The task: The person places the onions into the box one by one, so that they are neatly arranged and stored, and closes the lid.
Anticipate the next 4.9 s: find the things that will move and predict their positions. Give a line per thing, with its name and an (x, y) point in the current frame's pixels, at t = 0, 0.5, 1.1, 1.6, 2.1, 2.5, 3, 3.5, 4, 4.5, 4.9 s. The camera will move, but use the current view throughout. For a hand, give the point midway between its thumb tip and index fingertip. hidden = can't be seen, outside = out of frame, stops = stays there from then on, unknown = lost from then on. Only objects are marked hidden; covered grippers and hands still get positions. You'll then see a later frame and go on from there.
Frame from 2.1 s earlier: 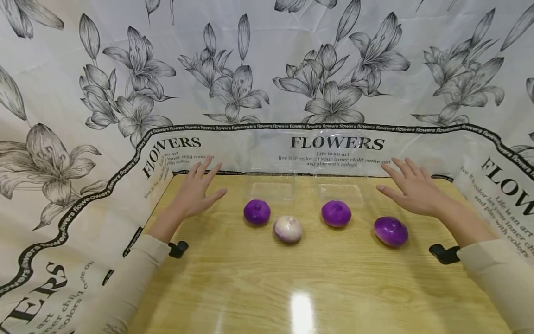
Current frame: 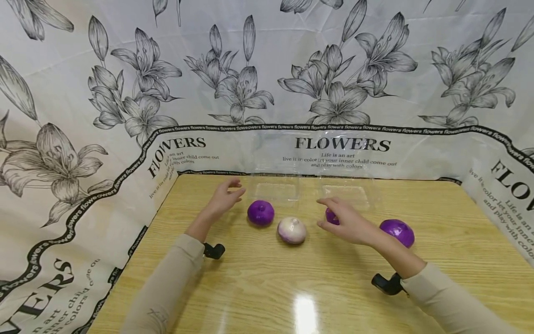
white onion with purple base: (292, 231) (292, 231) (289, 230) (288, 231) (287, 232) (289, 217) (283, 201) (279, 190) (273, 184) (269, 184) (265, 185)
right hand: (325, 211) (313, 218) (298, 222) (294, 225) (292, 226) (294, 213) (288, 197) (284, 185) (279, 179) (275, 178) (272, 180)

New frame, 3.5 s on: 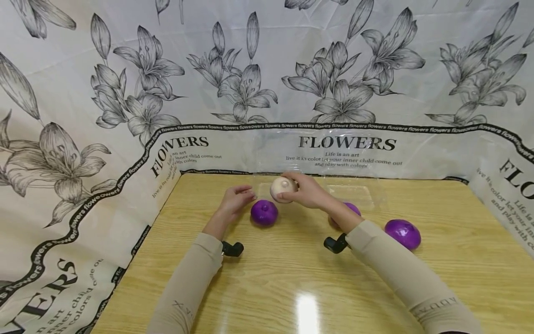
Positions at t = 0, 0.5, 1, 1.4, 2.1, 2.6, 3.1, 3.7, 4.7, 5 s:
white onion with purple base: (283, 189) (276, 184) (272, 184) (268, 185) (265, 186) (265, 185) (269, 185) stops
right hand: (288, 185) (283, 179) (279, 177) (275, 180) (273, 180) (274, 181) (281, 179) (287, 181) (293, 194) (290, 203)

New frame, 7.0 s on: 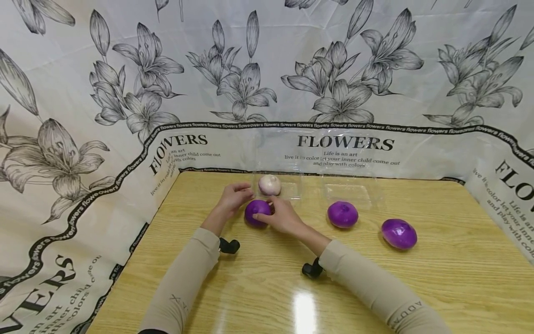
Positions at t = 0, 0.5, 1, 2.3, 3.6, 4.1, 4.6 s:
round purple onion: (258, 213) (256, 216) (262, 215) (291, 189) stops
right hand: (267, 210) (265, 213) (271, 210) (300, 186) (298, 180) (299, 180) (307, 170)

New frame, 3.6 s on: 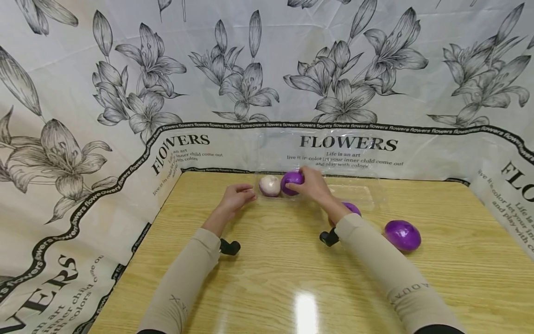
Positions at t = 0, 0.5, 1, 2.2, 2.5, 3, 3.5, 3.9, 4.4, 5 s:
right hand: (301, 181) (301, 181) (309, 170) (312, 151) (313, 150) (316, 157) (315, 174) (315, 182) (314, 188) (313, 191)

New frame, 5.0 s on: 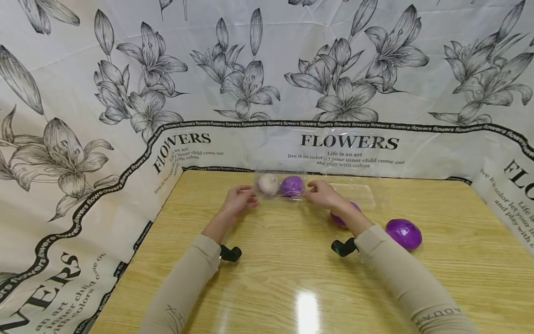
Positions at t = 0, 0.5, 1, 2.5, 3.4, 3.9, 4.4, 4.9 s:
left hand: (262, 189) (262, 190) (263, 190) (261, 189) (292, 186) (325, 187) (334, 194) (336, 192)
right hand: (314, 189) (314, 189) (314, 189) (317, 190) (350, 195) (384, 199) (407, 227) (410, 232)

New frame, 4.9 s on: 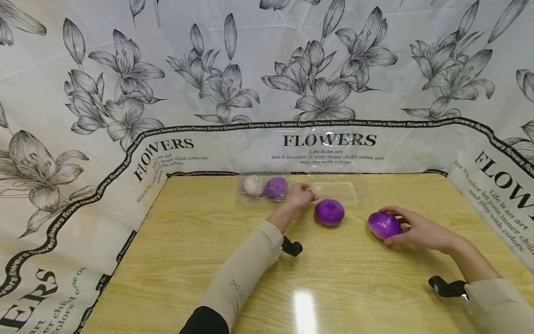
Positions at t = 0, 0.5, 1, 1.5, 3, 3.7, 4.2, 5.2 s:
large flattened purple onion: (385, 226) (383, 218) (368, 197) (356, 188) (329, 182) (324, 184) stops
right hand: (388, 226) (387, 217) (374, 197) (361, 186) (334, 181) (332, 183) (332, 184) (346, 185)

